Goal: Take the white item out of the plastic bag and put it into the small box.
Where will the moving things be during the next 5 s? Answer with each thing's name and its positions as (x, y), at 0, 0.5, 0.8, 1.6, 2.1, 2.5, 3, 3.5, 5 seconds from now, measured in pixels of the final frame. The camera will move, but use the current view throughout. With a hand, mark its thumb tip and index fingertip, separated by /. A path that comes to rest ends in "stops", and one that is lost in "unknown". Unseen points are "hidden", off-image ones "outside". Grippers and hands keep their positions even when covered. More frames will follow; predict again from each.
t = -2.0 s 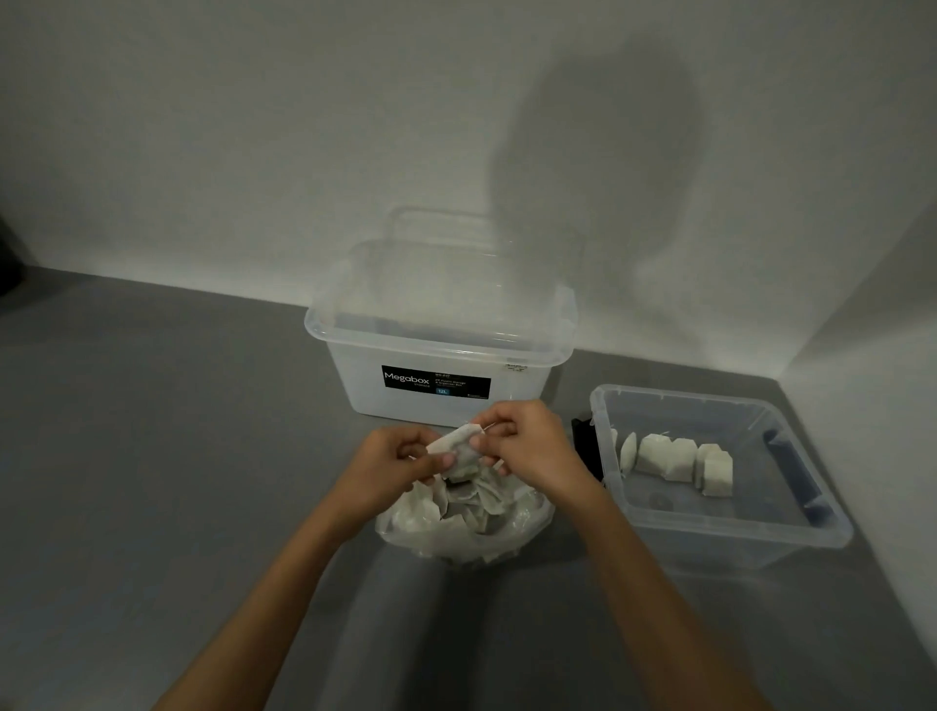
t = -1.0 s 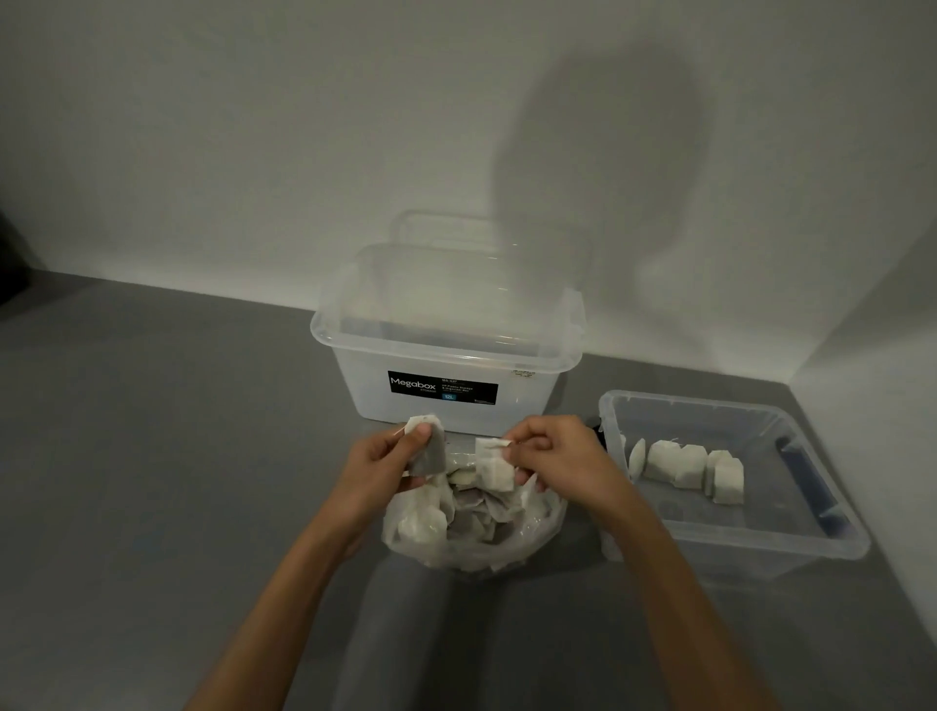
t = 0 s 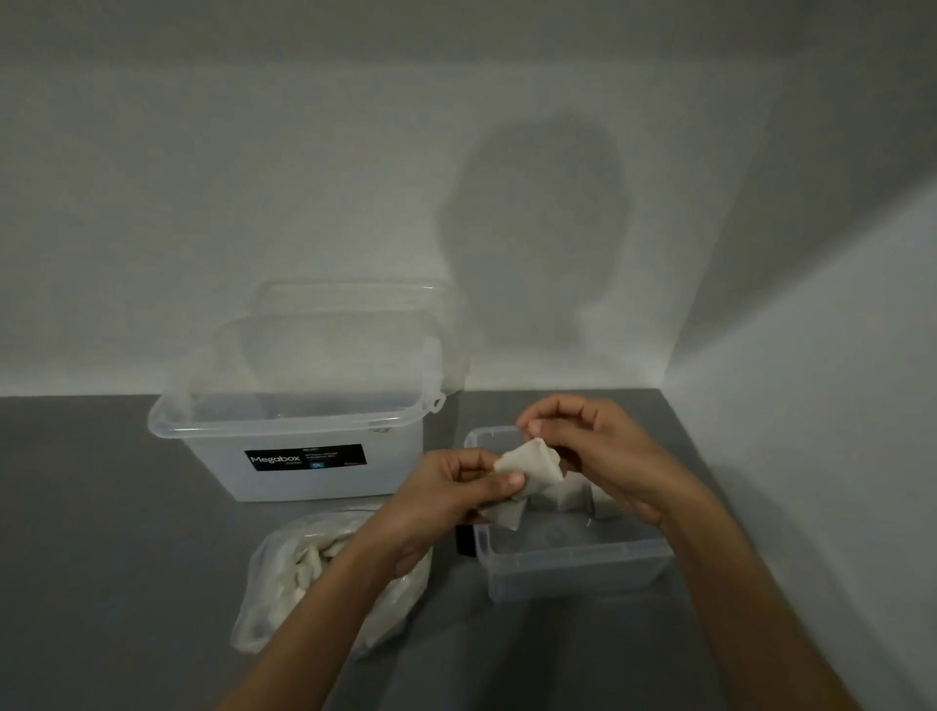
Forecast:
white tea bag: (505, 510) (557, 434) (561, 481) (549, 497) (553, 498) (545, 500) stops
white tea bag: (533, 463) (602, 431) (591, 490) (580, 498) (585, 499) (574, 502) stops
left hand: (520, 479)/(520, 481) (562, 434)/(555, 411) (566, 471)/(568, 471) (534, 465)/(532, 462) (540, 469)/(528, 468) (466, 469)/(471, 458) (294, 558)/(304, 564) (297, 547)/(313, 545) (293, 517)/(303, 518)
right hand: (528, 430)/(518, 433) (606, 417)/(602, 414) (597, 466)/(584, 468) (589, 465)/(580, 463) (597, 459)/(589, 457) (489, 444)/(485, 450) (351, 553)/(344, 559) (349, 549)/(348, 554) (387, 511)/(378, 515)

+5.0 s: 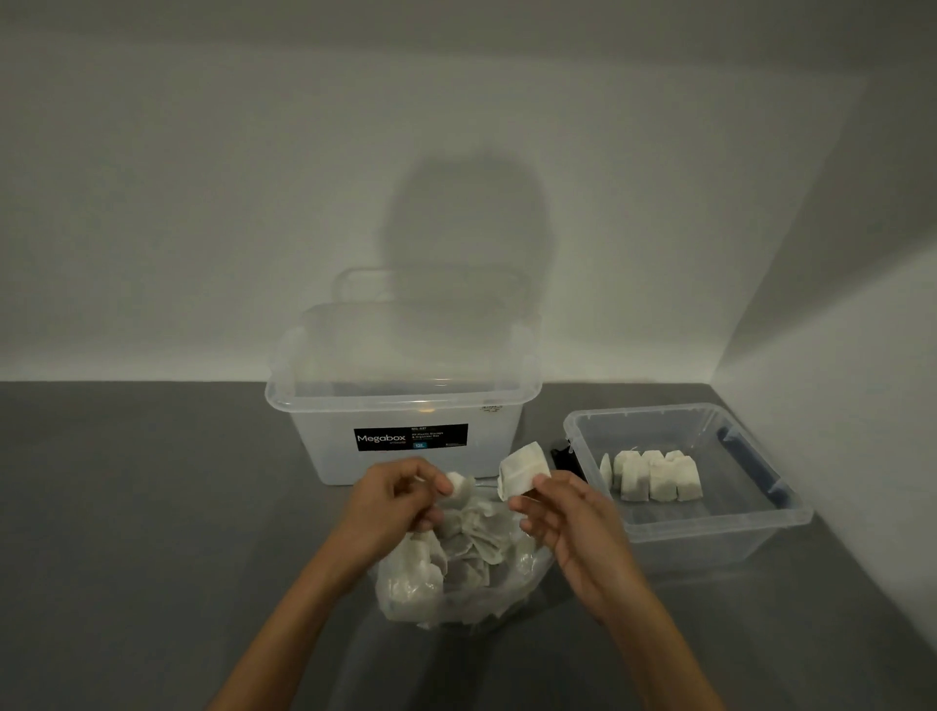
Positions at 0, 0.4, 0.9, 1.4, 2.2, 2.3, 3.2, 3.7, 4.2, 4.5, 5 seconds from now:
white tea bag: (455, 490) (465, 491) (478, 493) (494, 472) (533, 408) (575, 398) (621, 476) (618, 477) (608, 479) stops
white tea bag: (523, 471) (485, 493) (479, 465) (483, 446) (600, 398) (633, 394) (650, 477) (645, 474) hidden hidden hidden
left hand: (432, 488)/(444, 489) (482, 467)/(493, 490) (473, 473)/(478, 466) (496, 468)/(499, 455) (551, 397)/(550, 389) (580, 391)/(584, 365) (606, 456)/(607, 442) (604, 442)/(607, 433) (601, 408)/(594, 410) (594, 419)/(587, 423) (601, 422)/(595, 426)
right hand: (534, 480)/(528, 483) (499, 510)/(488, 490) (491, 443)/(484, 446) (489, 415)/(484, 423) (608, 370)/(596, 360) (645, 370)/(628, 358) (659, 453)/(648, 455) (651, 441)/(641, 445) (601, 457)/(592, 457) (585, 453)/(579, 455) (577, 468)/(578, 455)

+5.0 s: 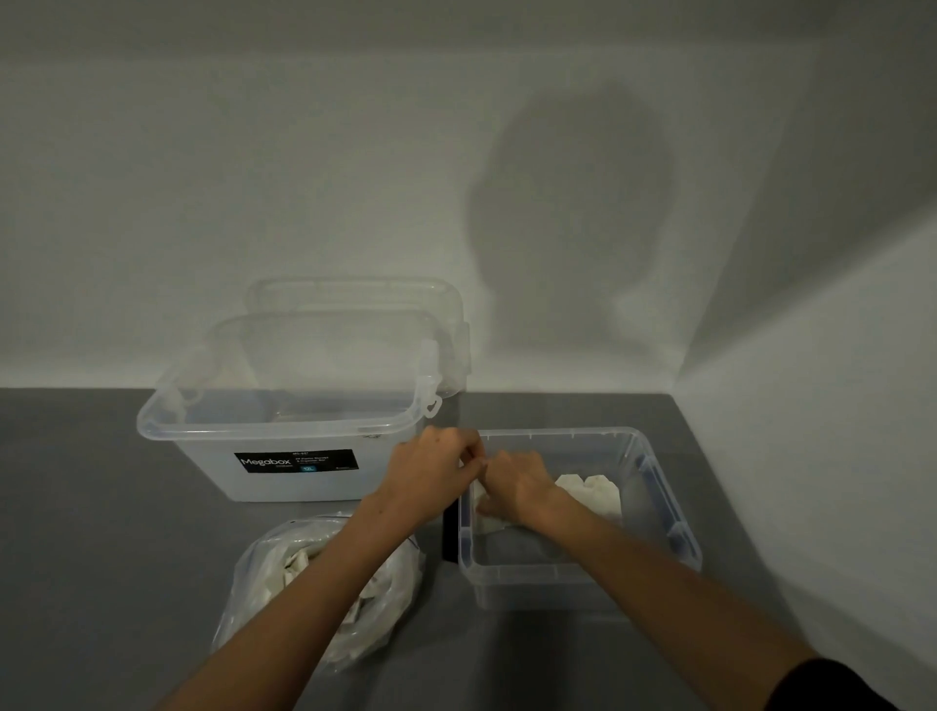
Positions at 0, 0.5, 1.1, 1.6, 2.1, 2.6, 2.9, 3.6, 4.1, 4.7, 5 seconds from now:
white tea bag: hidden hidden hidden hidden (285, 527) (275, 554) (241, 560) (275, 540) (467, 462) (508, 518) (499, 527)
white tea bag: hidden hidden hidden hidden hidden hidden hidden (315, 532) (553, 451) (545, 505) (537, 509)
left hand: (483, 452)/(482, 456) (426, 436)/(429, 436) (290, 548)/(296, 554) (280, 571)/(304, 550) (299, 545)/(309, 533) (268, 539)/(268, 533) (239, 534)/(238, 536) (280, 513)/(279, 519) (480, 430)/(485, 425) (514, 484)/(515, 481) (497, 485)/(503, 479)
right hand: (479, 494)/(488, 478) (482, 409)/(489, 411) (305, 561)/(313, 574) (297, 588)/(311, 583) (292, 523)/(293, 520) (277, 541)/(280, 520) (280, 608)/(291, 620) (339, 515)/(332, 516) (575, 441)/(557, 431) (561, 494)/(550, 487) (556, 504)/(545, 498)

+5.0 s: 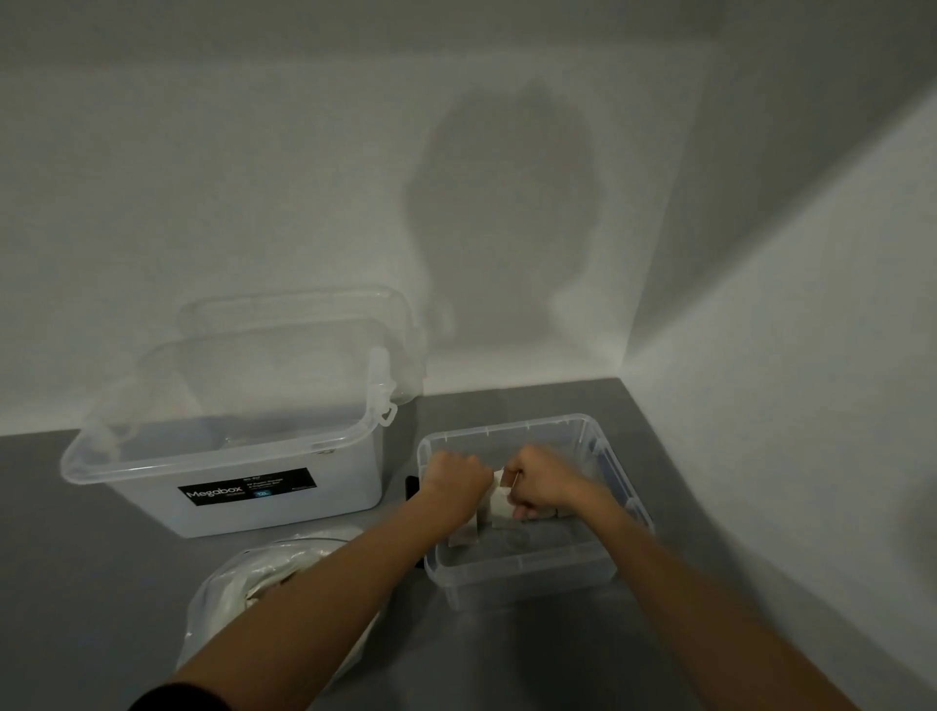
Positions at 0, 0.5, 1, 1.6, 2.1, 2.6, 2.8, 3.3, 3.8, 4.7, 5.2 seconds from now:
white tea bag: hidden hidden hidden hidden hidden (249, 603) (228, 600) (226, 555) (233, 585) (200, 588) (198, 606)
white tea bag: hidden hidden hidden hidden hidden hidden hidden hidden hidden (293, 622) (262, 549)
left hand: (460, 485)/(465, 478) (461, 458)/(468, 451) (452, 449)/(452, 440) (352, 478)/(350, 470) (230, 603)/(238, 601) (217, 591)/(232, 580) (230, 601)/(247, 554) (237, 572)/(252, 559) (223, 577)/(225, 566) (184, 561)/(183, 562) (236, 568)/(238, 565)
right hand: (518, 496)/(508, 491) (504, 491)/(492, 490) (499, 484)/(496, 486) (386, 460)/(382, 456) (268, 605)/(269, 613) (260, 585)/(267, 598) (240, 586)/(239, 592) (234, 561)/(234, 553) (246, 579)/(236, 561) (309, 618)/(298, 623) (264, 588)/(277, 579)

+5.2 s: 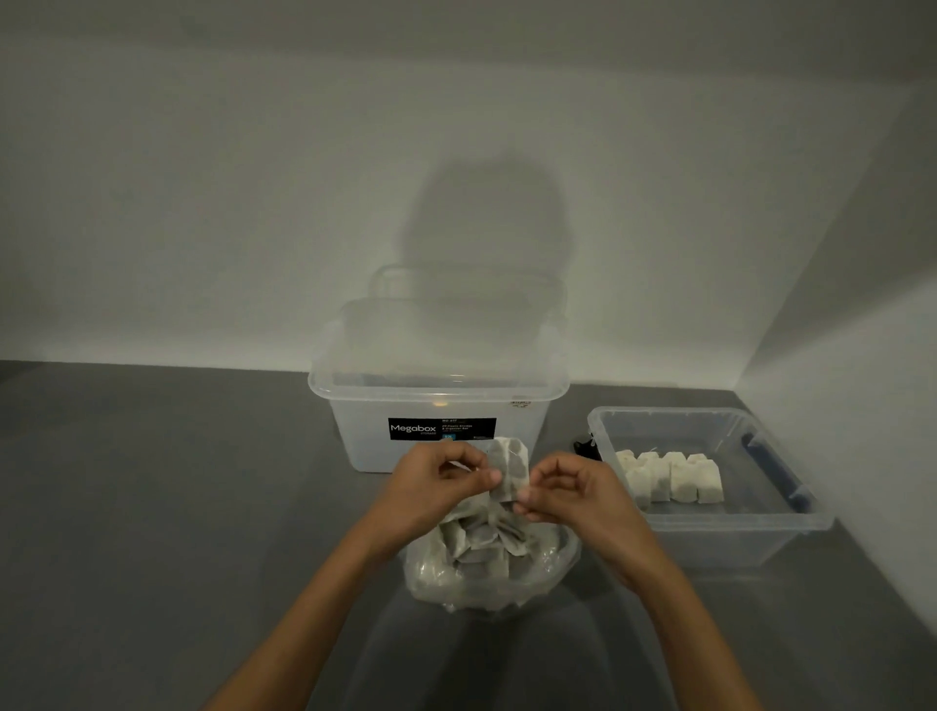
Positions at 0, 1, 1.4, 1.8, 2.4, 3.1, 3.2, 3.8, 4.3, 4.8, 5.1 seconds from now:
white tea bag: (468, 503) (705, 449) (672, 484) (662, 485) stops
white tea bag: (508, 468) (737, 445) (701, 486) (686, 486) stops
white tea bag: hidden hidden hidden hidden hidden hidden hidden hidden (502, 467) (483, 464) (483, 473)
left hand: (503, 476)/(494, 476) (695, 435)/(696, 423) (668, 466)/(669, 468) (654, 455)/(652, 456) (669, 435)/(673, 417) (493, 463)/(496, 467) (476, 485)/(475, 496) (433, 510)/(447, 494) (454, 449)/(481, 444) (470, 420)/(493, 417) (470, 447)/(485, 446)
right hand: (521, 497)/(527, 493) (747, 416)/(742, 426) (711, 455)/(704, 464) (695, 449)/(687, 456) (715, 432)/(698, 437) (516, 460)/(511, 464) (505, 494)/(506, 502) (471, 508)/(468, 500) (506, 469)/(518, 484) (485, 461)/(504, 476) (472, 457)/(468, 475)

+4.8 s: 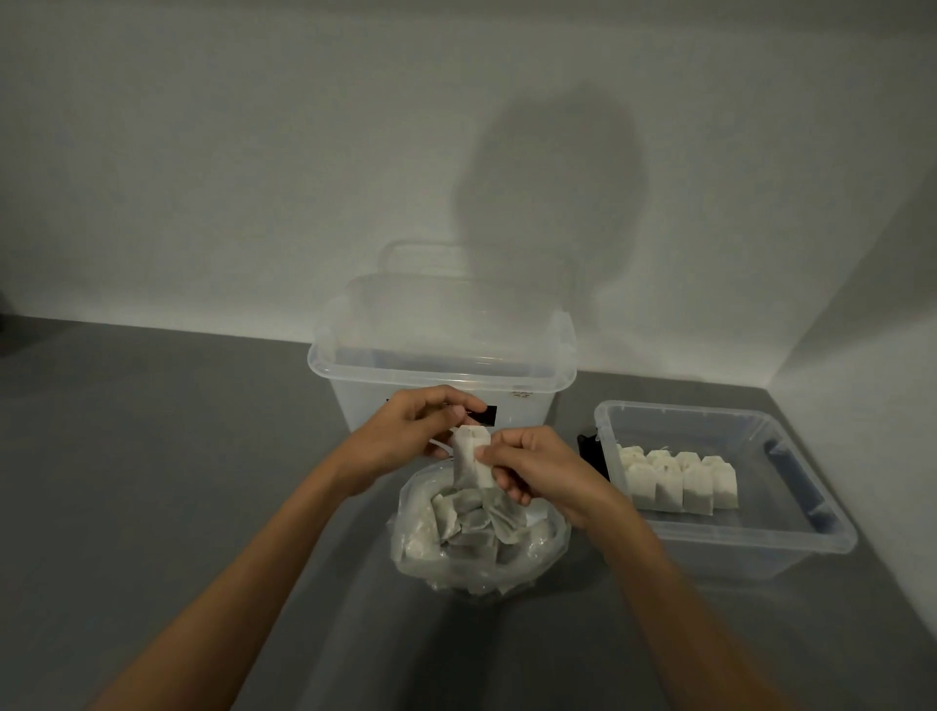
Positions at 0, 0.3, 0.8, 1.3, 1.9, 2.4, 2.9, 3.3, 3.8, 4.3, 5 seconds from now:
white tea bag: (471, 456) (472, 465) (445, 448) (441, 437) (671, 417) (690, 458) (698, 465) (727, 484) (726, 481) (725, 477) hidden
white tea bag: hidden hidden hidden (482, 509) (718, 420) (729, 488) (729, 492) (733, 504) stops
left hand: (462, 409)/(486, 408) (459, 438)/(475, 437) (434, 434)/(441, 429) (445, 419)/(446, 416) (674, 401)/(672, 397) (689, 443)/(700, 448) (682, 450)/(690, 457) (732, 480)/(732, 483) (710, 483)/(702, 463) (733, 432)/(738, 436) (501, 476)/(503, 481)
right hand: (475, 452)/(492, 470) (462, 448)/(457, 465) (436, 513)/(450, 514) (477, 485)/(473, 491) (750, 403)/(735, 403) (738, 440)/(727, 440) (733, 444)/(719, 439) (788, 415)/(771, 414) (805, 429)/(798, 441) (781, 402)/(768, 402) (529, 442)/(512, 450)

